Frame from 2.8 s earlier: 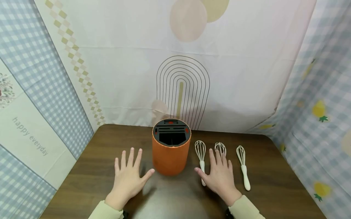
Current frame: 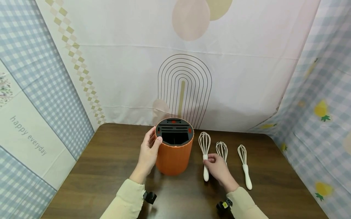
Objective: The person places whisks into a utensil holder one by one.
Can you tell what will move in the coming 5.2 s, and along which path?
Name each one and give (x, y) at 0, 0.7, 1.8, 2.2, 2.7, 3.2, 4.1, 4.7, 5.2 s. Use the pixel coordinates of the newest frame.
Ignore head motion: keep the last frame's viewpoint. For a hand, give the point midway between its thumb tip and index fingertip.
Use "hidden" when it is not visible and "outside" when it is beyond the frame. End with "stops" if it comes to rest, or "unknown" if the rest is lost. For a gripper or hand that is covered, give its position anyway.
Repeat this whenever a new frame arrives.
white whisk: (205, 156) (214, 132) (188, 126) (181, 132) (178, 136) (174, 137) stops
right hand: (206, 158) (213, 135) (192, 123) (188, 124) (185, 127) (180, 130) (203, 135) (222, 150) (226, 160)

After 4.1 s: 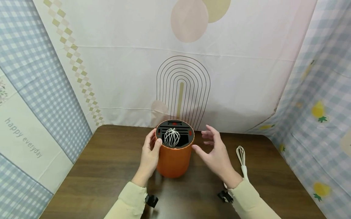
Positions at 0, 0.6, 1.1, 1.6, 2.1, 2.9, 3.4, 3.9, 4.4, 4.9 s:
white whisk: (223, 164) (223, 164) (223, 164) (223, 164) (223, 164) (223, 164) (225, 157) (225, 143) (217, 134) (208, 128)
right hand: (201, 136) (221, 152) (224, 161) (225, 163) (225, 167) (225, 169) (226, 161) (223, 149) (214, 138) (206, 131)

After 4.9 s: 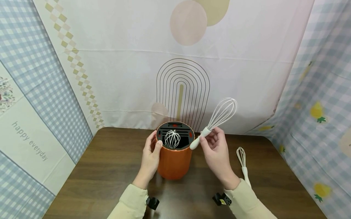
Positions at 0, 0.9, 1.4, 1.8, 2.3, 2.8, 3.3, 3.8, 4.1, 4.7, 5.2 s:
white whisk: (208, 130) (183, 128) (181, 130) (181, 138) (184, 141) (180, 141) stops
right hand: (206, 133) (183, 133) (181, 134) (182, 133) (183, 134) (176, 137) (192, 139) (219, 150) (232, 155) (247, 163) (246, 166)

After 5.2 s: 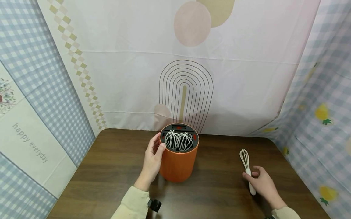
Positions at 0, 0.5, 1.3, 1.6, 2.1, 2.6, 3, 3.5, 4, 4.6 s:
white whisk: (248, 170) (245, 169) (242, 159) (240, 150) (230, 142) (223, 132) (220, 125) (211, 124) (202, 127) (196, 134)
right hand: (250, 169) (248, 172) (242, 163) (239, 154) (228, 146) (218, 135) (215, 126) (207, 125) (200, 127) (193, 137)

